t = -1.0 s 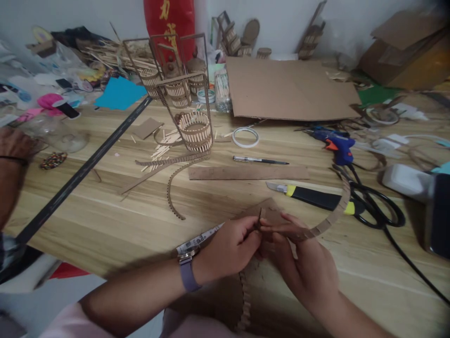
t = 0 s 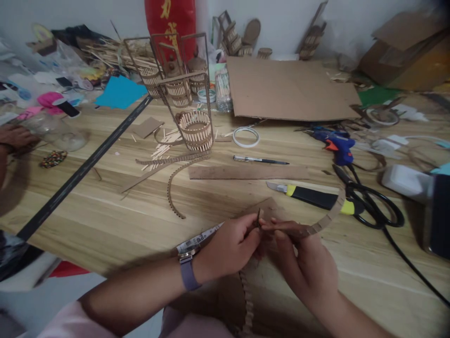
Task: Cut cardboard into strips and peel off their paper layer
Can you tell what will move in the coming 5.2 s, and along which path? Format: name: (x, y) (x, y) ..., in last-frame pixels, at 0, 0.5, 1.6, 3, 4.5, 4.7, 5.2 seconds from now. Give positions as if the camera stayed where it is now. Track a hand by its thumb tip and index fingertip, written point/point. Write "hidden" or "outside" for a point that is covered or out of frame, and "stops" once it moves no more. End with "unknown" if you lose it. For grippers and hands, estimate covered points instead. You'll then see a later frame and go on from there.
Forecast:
narrow corrugated cardboard strip: (259, 231) (258, 231) (246, 242) (244, 244) (239, 267) (235, 269) (237, 265)
left hand: (265, 228)/(271, 237) (264, 230)/(269, 239) (259, 231)/(264, 235) (258, 235)/(264, 236) (263, 230)/(264, 244) (262, 234)/(264, 246) (267, 230)/(265, 243)
right hand: (278, 229)/(269, 226) (278, 229)/(269, 226) (273, 233)/(264, 232) (277, 228)/(266, 222) (276, 228)/(270, 230) (281, 226)/(277, 230) (285, 222)/(281, 225)

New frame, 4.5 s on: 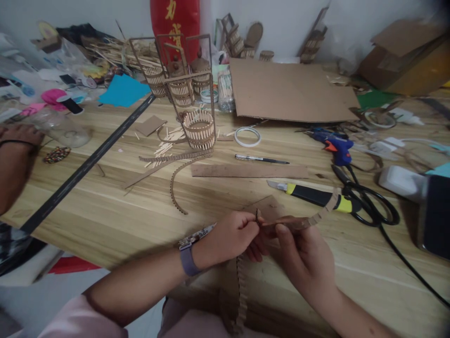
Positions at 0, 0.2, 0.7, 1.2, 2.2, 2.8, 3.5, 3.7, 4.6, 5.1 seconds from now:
narrow corrugated cardboard strip: (240, 261) (237, 263) (238, 259) (248, 244) (246, 252) (242, 242) (252, 232) (253, 232) (260, 227) (260, 226)
thin brown paper layer strip: (320, 216) (321, 215) (323, 216) (309, 220) (324, 215) (310, 216) (324, 221) (307, 210) (315, 216) (321, 213)
left hand: (264, 226)/(265, 239) (263, 230)/(265, 242) (268, 226)/(266, 238) (267, 214)/(264, 230) (271, 227)/(265, 249) (268, 217)/(263, 240) (265, 230)/(260, 247) (269, 230)/(261, 247) (271, 232)/(259, 250) (264, 232)/(258, 250)
right hand: (277, 223)/(271, 226) (281, 221)/(278, 226) (285, 218)/(281, 221) (268, 226)/(270, 222) (278, 220)/(276, 216) (270, 225)/(267, 223) (272, 226)/(266, 221) (272, 222)/(268, 217) (268, 223)/(272, 219) (269, 223)/(276, 220)

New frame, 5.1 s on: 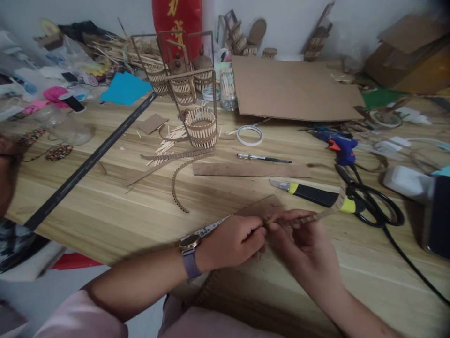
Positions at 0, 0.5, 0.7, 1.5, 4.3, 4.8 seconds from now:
narrow corrugated cardboard strip: (262, 225) (260, 225) (259, 225) (252, 228) hidden hidden
thin brown paper layer strip: (325, 213) (336, 227) (339, 231) (331, 203) hidden hidden
wide cardboard piece with printed label: (260, 207) (260, 207) (260, 207) (260, 207) (245, 226) (255, 239)
left hand: (266, 231)/(260, 249) (269, 229)/(266, 239) (269, 228)/(262, 242) (269, 228)/(265, 238) (225, 253)/(228, 226) (232, 234)/(249, 219)
right hand: (271, 222)/(279, 219) (273, 226)/(279, 224) (272, 226)/(277, 228) (292, 205)/(301, 205) unknown

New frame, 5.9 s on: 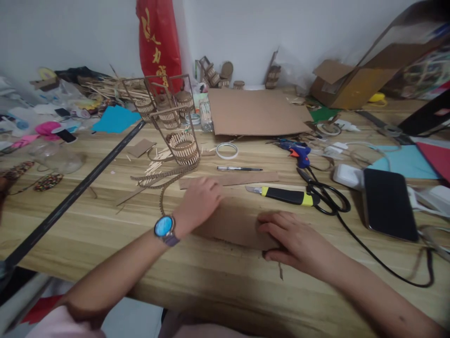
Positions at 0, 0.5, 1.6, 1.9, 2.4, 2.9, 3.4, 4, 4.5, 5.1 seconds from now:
wide cardboard piece with printed label: (236, 225) (239, 208) (243, 220) stops
long flat cardboard strip: (231, 178) (237, 176) (242, 208) stops
left hand: (220, 198)/(219, 194) (210, 181)/(209, 182) (222, 221)/(228, 204) (211, 220)/(220, 209) (202, 216)/(210, 212) stops
right hand: (264, 253)/(256, 234) (268, 223)/(260, 212) (278, 222)/(273, 211) (286, 219)/(276, 209) (289, 221)/(282, 215) (294, 219)/(284, 214) (295, 220)/(285, 215) stops

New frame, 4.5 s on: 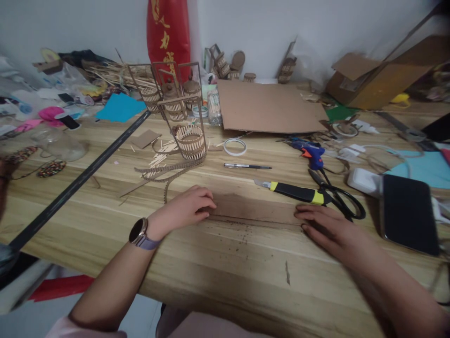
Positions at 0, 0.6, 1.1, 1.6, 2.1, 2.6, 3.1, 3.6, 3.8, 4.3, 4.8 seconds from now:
wide cardboard piece with printed label: (249, 222) (249, 221) (249, 221) (250, 223) (251, 223) (250, 222) (250, 222) (250, 222) (249, 222) (260, 223) (260, 223)
long flat cardboard strip: (249, 208) (249, 208) (249, 207) (251, 210) (251, 210) (250, 209) (250, 209) (250, 209) (249, 209) (256, 210) (262, 216)
left hand: (207, 212)/(215, 211) (208, 212)/(215, 211) (208, 212)/(215, 211) (207, 212)/(216, 210) (205, 211)/(216, 211) (204, 211)/(216, 213) (203, 211)/(215, 213) (205, 211)/(215, 213) (207, 209)/(215, 213) (230, 209)/(251, 213) (241, 214)/(270, 214)
right hand: (304, 225)/(295, 220) (304, 225)/(295, 220) (304, 224)/(295, 220) (304, 224)/(295, 219) (305, 225)/(295, 219) (309, 224)/(297, 214) (309, 223)/(295, 214) (309, 224)/(296, 219) (308, 224)/(296, 219) (308, 223)/(296, 218) (309, 207)/(294, 201)

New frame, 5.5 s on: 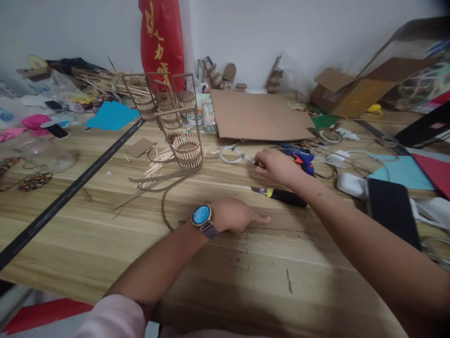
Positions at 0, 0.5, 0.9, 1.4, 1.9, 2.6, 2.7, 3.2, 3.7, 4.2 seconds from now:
black and clear pen: (253, 161) (349, 221) (340, 231) (335, 227) (326, 247) (328, 247) (350, 251) (327, 239) (303, 239) (313, 239)
right hand: (258, 168)/(258, 170) (306, 200)/(306, 195) (285, 221)/(287, 222) (303, 212)/(298, 210) (292, 228)/(285, 220) (295, 227)/(289, 219) (306, 219)/(299, 209) (278, 230)/(280, 232) (264, 231)/(266, 234) (272, 230)/(273, 235)

